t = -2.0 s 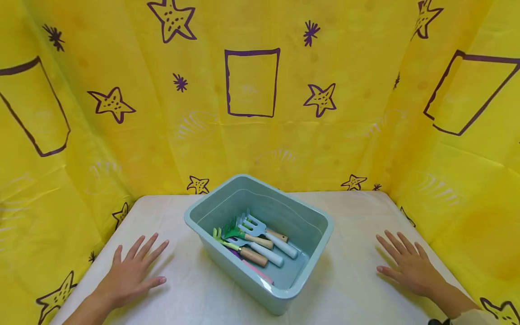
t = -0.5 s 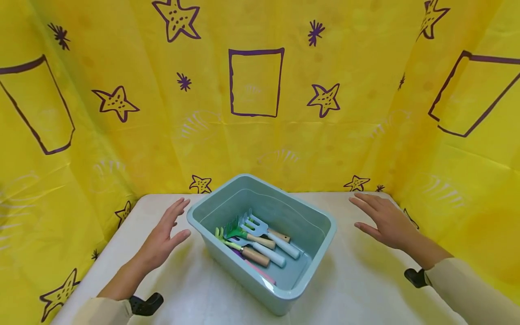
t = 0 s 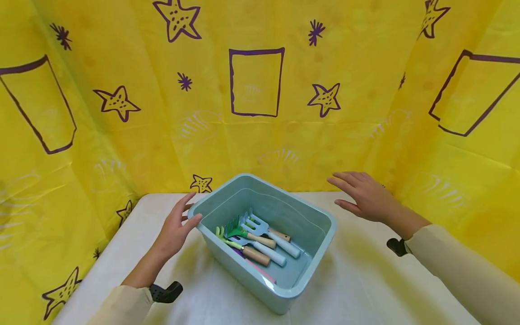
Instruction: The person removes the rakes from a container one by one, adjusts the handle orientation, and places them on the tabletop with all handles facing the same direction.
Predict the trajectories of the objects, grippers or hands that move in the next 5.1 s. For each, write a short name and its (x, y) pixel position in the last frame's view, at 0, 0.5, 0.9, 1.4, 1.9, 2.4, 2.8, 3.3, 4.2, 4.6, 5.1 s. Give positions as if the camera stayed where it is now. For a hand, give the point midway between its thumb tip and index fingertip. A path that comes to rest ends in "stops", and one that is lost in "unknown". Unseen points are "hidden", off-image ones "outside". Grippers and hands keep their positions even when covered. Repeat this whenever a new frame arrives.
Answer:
light green rake with wooden handle: (243, 248) (243, 248) (243, 248) (243, 248) (243, 248) (243, 248) (243, 248) (241, 249) (241, 244) (237, 231) (241, 211)
right hand: (331, 193) (298, 179) (280, 182) (257, 182) (240, 196) (233, 213) (232, 232) (236, 250) (241, 250) (240, 236) (246, 219)

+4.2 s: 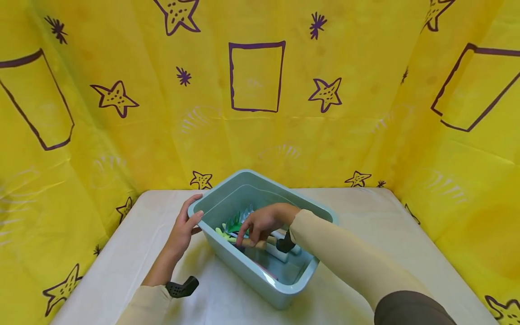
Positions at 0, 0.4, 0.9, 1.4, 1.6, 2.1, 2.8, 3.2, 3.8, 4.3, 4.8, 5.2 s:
light green rake with wooden handle: (241, 241) (238, 228) (242, 208) (261, 188) (271, 181) (301, 176) (332, 206) (338, 229) (337, 228) (337, 226) (331, 207) (330, 204)
right hand: (242, 247) (241, 233) (246, 216) (263, 198) (273, 190) (301, 183) (327, 212) (332, 232) (336, 236) (337, 237) (336, 222) (335, 218)

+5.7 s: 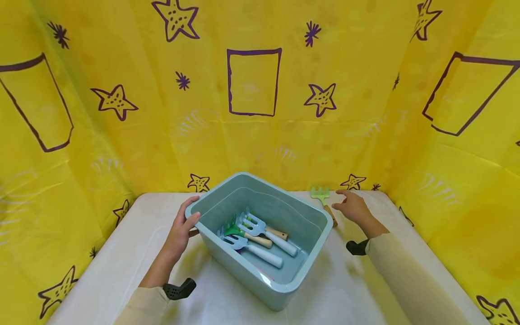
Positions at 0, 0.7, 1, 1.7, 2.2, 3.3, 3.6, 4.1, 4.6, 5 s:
light blue rake with pale handle: (252, 248) (252, 248) (252, 248) (252, 248) (252, 248) (252, 248) (252, 248) (252, 245) (252, 238) (249, 231)
right hand: (334, 200) (315, 159) (292, 155) (253, 171) (240, 186) (245, 244) (250, 253) (249, 250) (249, 243) (250, 236)

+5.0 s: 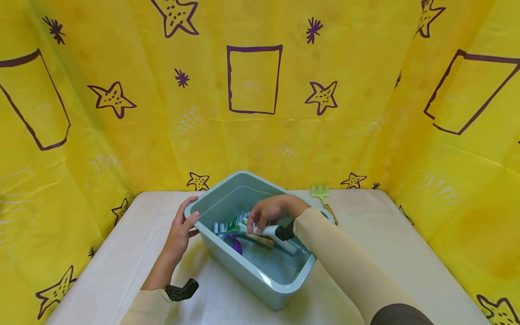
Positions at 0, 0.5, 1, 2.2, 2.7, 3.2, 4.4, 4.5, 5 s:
light blue rake with pale handle: (249, 230) (247, 221) (243, 212) (290, 165) (327, 173) (346, 197) (358, 225) (357, 225) (356, 219)
right hand: (250, 235) (248, 225) (247, 217) (288, 176) (321, 183) (340, 204) (354, 235) (357, 238) (362, 239)

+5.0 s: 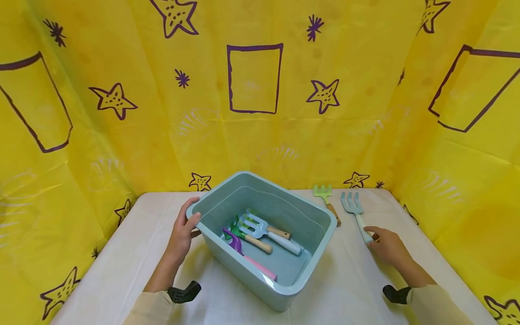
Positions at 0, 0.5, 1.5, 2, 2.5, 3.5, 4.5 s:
light blue rake with pale handle: (359, 219) (355, 210) (350, 207) stops
right hand: (366, 239) (361, 228) (359, 207) (341, 177) (312, 156) (245, 177) (242, 231)

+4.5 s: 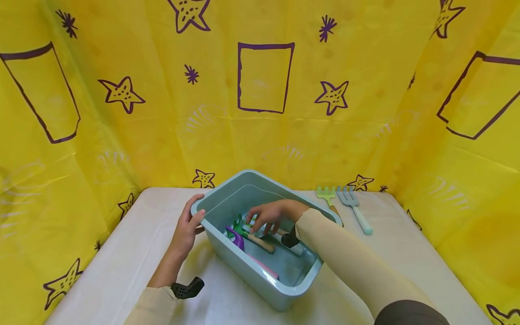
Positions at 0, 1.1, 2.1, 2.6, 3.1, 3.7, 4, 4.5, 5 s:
dark green rake with wooden handle: (249, 237) (249, 238) (247, 225) (253, 219) (257, 210) (255, 211) (269, 205) (286, 195) (306, 176)
right hand: (246, 230) (255, 245) (252, 224) (259, 217) (269, 211) (265, 201) (269, 189) (289, 171) (319, 152)

